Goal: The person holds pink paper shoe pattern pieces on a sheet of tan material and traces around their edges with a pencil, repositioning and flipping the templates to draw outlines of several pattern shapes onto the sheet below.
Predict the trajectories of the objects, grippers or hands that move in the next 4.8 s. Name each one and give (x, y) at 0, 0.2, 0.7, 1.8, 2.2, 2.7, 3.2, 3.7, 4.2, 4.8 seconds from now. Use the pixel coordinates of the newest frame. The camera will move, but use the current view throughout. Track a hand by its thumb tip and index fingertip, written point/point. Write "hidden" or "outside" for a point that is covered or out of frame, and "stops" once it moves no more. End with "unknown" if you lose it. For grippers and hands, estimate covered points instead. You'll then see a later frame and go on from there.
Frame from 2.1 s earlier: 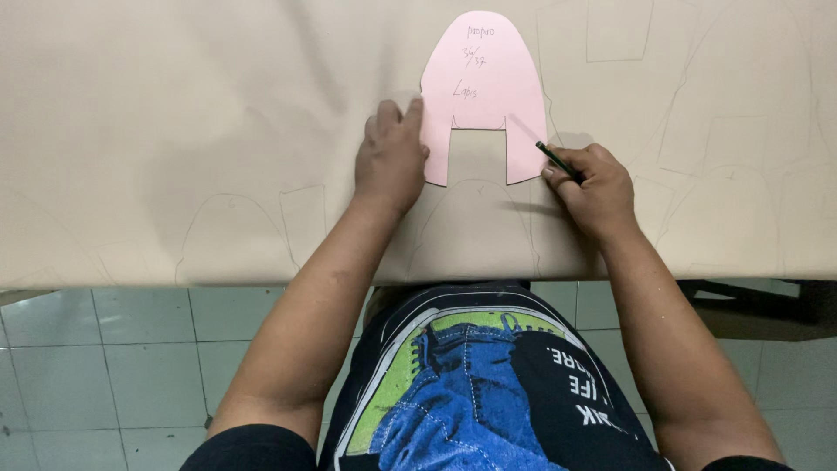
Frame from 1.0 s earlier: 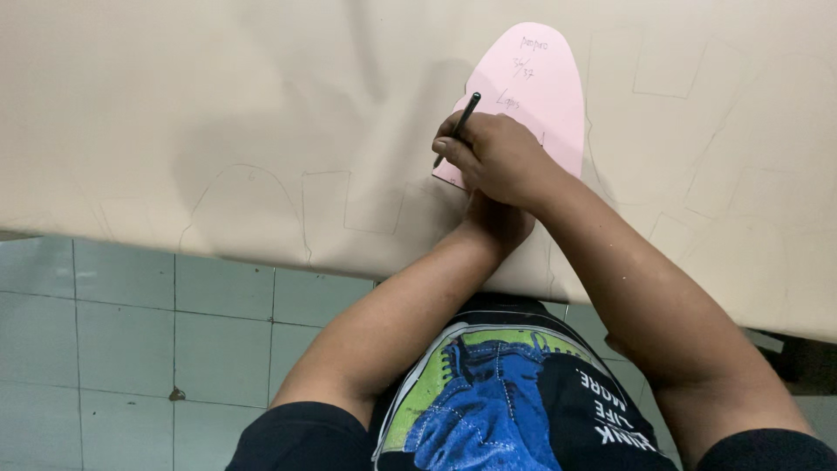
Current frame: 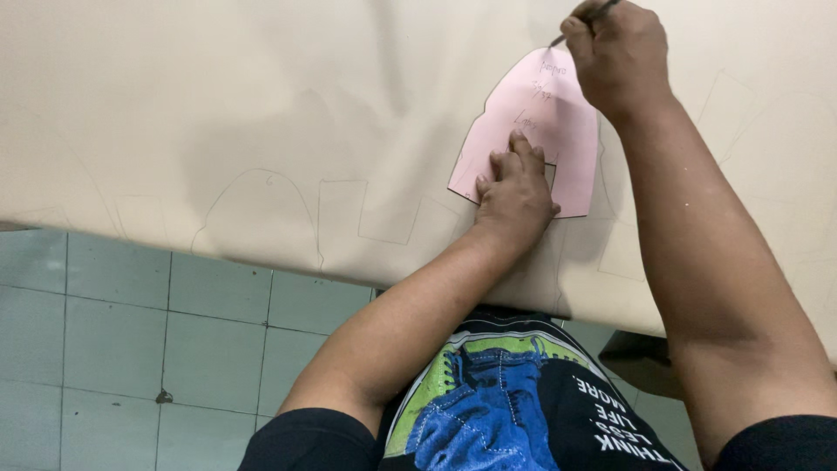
pink paper shoe pattern: (536, 127) (532, 125) (529, 115) (545, 118) (556, 116) (555, 118) (564, 112) (590, 131) (537, 129) (488, 160)
dark green pencil: (583, 20) (647, 69) (637, 229) (596, 164) (558, 187) (533, 234) (580, 147) (689, 137) (653, 160) (580, 134)
left hand: (553, 209)/(535, 145) (554, 214)/(532, 151) (544, 199)/(522, 135) (488, 158)/(519, 124) (490, 146)/(530, 103) (491, 159)/(529, 107) (494, 143)/(514, 116) (338, 24)/outside (289, 101)/(277, 61) (434, 158)/(430, 125)
right hand: (561, 5)/(563, 15) (619, 60)/(618, 65) (611, 221)/(617, 217) (571, 157)/(579, 158) (534, 177)/(538, 172) (508, 228)/(512, 221) (560, 169)/(578, 150) (627, 169)/(657, 162) (606, 159)/(596, 148) (554, 166)/(574, 147)

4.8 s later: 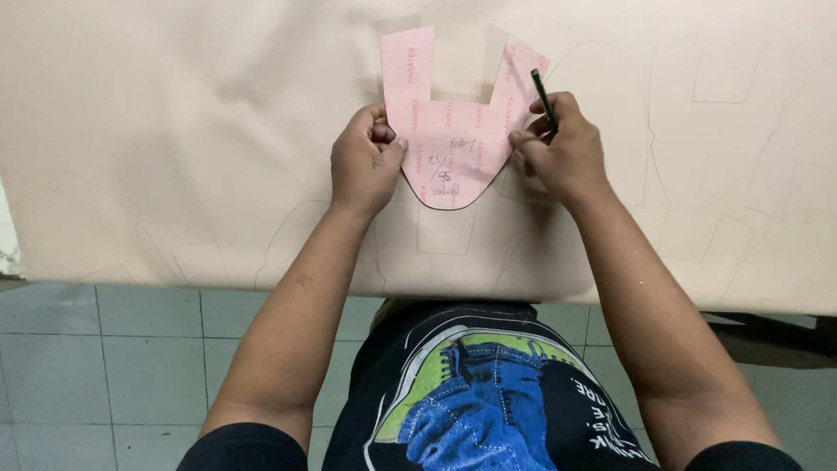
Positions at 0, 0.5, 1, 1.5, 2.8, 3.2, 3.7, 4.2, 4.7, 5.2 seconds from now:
pink paper shoe pattern: (455, 137) (457, 139) (450, 131) (448, 123) (434, 121) (438, 121) (432, 119) (429, 118) (432, 114) (433, 111)
dark green pencil: (544, 99) (555, 88) (536, 71) (546, 54) (529, 54) (532, 52) (528, 50) (521, 50) (516, 35) (374, 143)
left hand: (400, 143)/(392, 109) (404, 143)/(399, 102) (394, 137)/(383, 91) (391, 124)/(386, 88) (375, 125)/(370, 85) (386, 132)/(366, 83) (422, 204)/(372, 103) (421, 205)/(386, 114) (427, 188)/(432, 151) (452, 221)/(450, 202)
right hand: (522, 136)/(540, 114) (542, 119)/(550, 79) (513, 115)/(542, 48) (526, 98)/(543, 31) (517, 87)/(529, 25) (520, 86)/(534, 23) (514, 84)/(529, 20) (507, 80)/(518, 15) (508, 65)/(523, 12) (362, 175)/(383, 171)

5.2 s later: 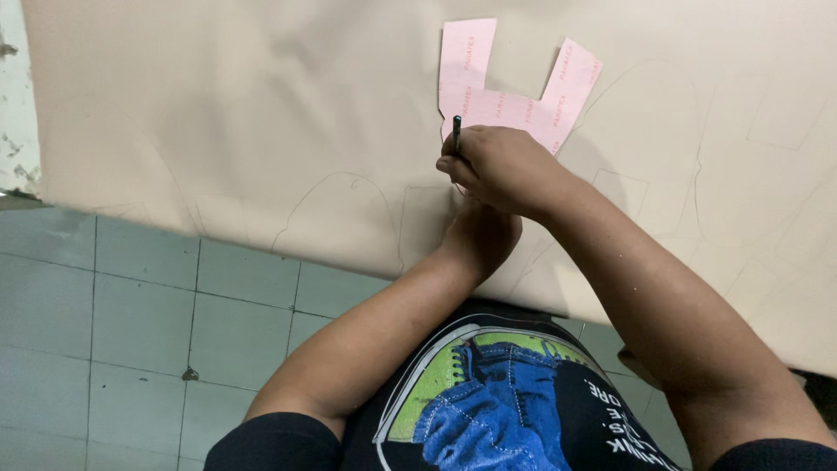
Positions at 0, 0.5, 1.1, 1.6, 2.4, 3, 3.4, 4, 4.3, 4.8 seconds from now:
pink paper shoe pattern: (504, 115) (519, 163) (496, 145) (495, 140) (496, 143) (502, 143) (502, 141) (495, 138) (495, 138) (481, 137)
dark green pencil: (456, 139) (438, 74) (431, 20) (460, 13) (550, 78) (589, 22) (637, 74) (510, 227) (476, 204) (480, 129)
left hand: (500, 221)/(500, 204) (481, 182)/(490, 136) (452, 152)/(461, 86) (452, 151)/(461, 86) (464, 161)/(511, 109) (468, 154)/(525, 109) (459, 153)/(523, 105) (476, 179)/(468, 100) (463, 139)/(465, 110) (456, 85)/(465, 93)
right hand: (441, 166)/(457, 165) (419, 89)/(434, 89) (388, 0)/(405, 6) outside/(436, 1) (527, 83)/(535, 89) (559, 24)/(561, 28) (606, 72)/(611, 71) (492, 223)/(498, 211) (455, 207)/(460, 197) (455, 124)/(458, 117)

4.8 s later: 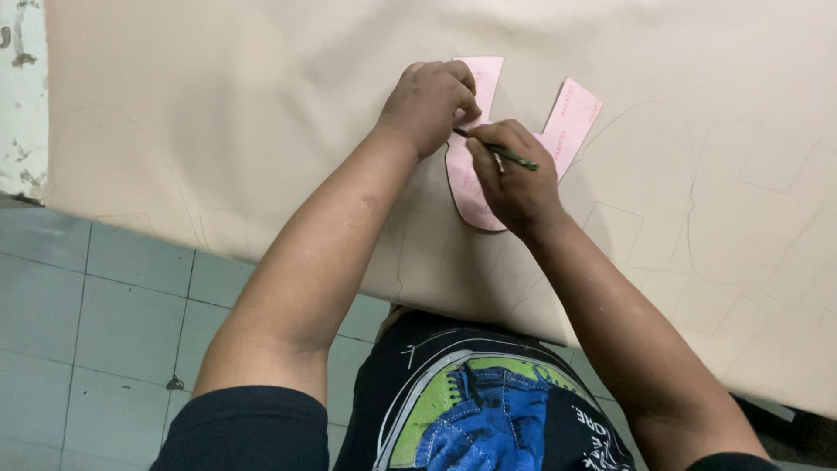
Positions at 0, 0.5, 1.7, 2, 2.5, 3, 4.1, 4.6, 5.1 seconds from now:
pink paper shoe pattern: (494, 157) (497, 153) (358, 54) (355, 48) (340, 57) (334, 57) (326, 33) (322, 37) (311, 47)
dark green pencil: (497, 149) (519, 206) (544, 181) (549, 189) (690, 90) (691, 87) (729, 252) outside outside
left hand: (473, 103)/(481, 111) (460, 165)/(425, 143) (331, 79)/(295, 64) (329, 74)/(296, 66) (318, 80)/(288, 69) (311, 86)/(280, 80) (302, 64)/(276, 55) (296, 79)/(273, 71) (294, 89)/(269, 79)
right hand: (471, 142)/(475, 135) (522, 227)/(519, 200) (511, 164)/(507, 155) (517, 176)/(508, 172) (670, 56)/(662, 37) (671, 54)/(660, 43) (712, 219)/(710, 212) outside outside

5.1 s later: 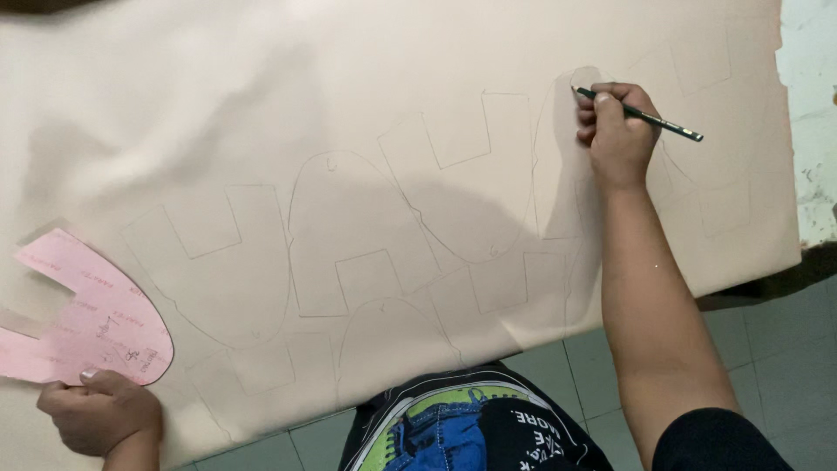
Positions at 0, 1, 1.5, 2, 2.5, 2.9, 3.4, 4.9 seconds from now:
pink paper shoe pattern: (89, 327) (311, 282) (304, 281) (307, 278) (359, 321) (333, 444) outside outside
dark green pencil: (638, 113) (803, 196) (790, 194) (817, 192) (542, 236) (390, 311) (208, 355) hidden
left hand: (91, 380)/(65, 385) (290, 333)/(266, 337) (282, 324)/(253, 335) (286, 320)/(259, 330) (331, 341)/(328, 337) (297, 465)/(312, 442) outside outside
right hand: (602, 93)/(596, 89) (749, 175)/(749, 168) (740, 177)/(742, 173) (765, 180)/(759, 183) (539, 269)/(521, 253) (382, 352)/(384, 350) (215, 398)/(227, 393) (9, 325)/outside

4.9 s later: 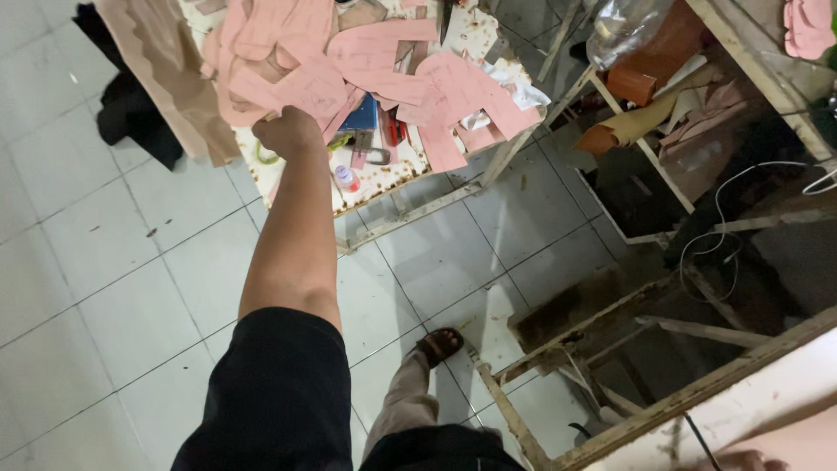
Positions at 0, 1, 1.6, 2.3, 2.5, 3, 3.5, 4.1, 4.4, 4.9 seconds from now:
pink paper shoe pattern: (303, 89) (343, 50) (343, 50) hidden hidden hidden hidden hidden hidden hidden
dark green pencil: hidden (734, 466) (724, 455) outside outside outside outside outside outside outside
pink paper shoe pattern: (366, 52) (366, 52) outside outside outside outside outside outside outside outside
left hand: (278, 97)/(260, 100) (459, 85)/(465, 15) (522, 91)/(529, 28) outside outside outside outside outside outside outside
right hand: (677, 424)/(727, 410) (697, 461)/(742, 450) outside/(750, 469) outside outside outside outside outside outside outside

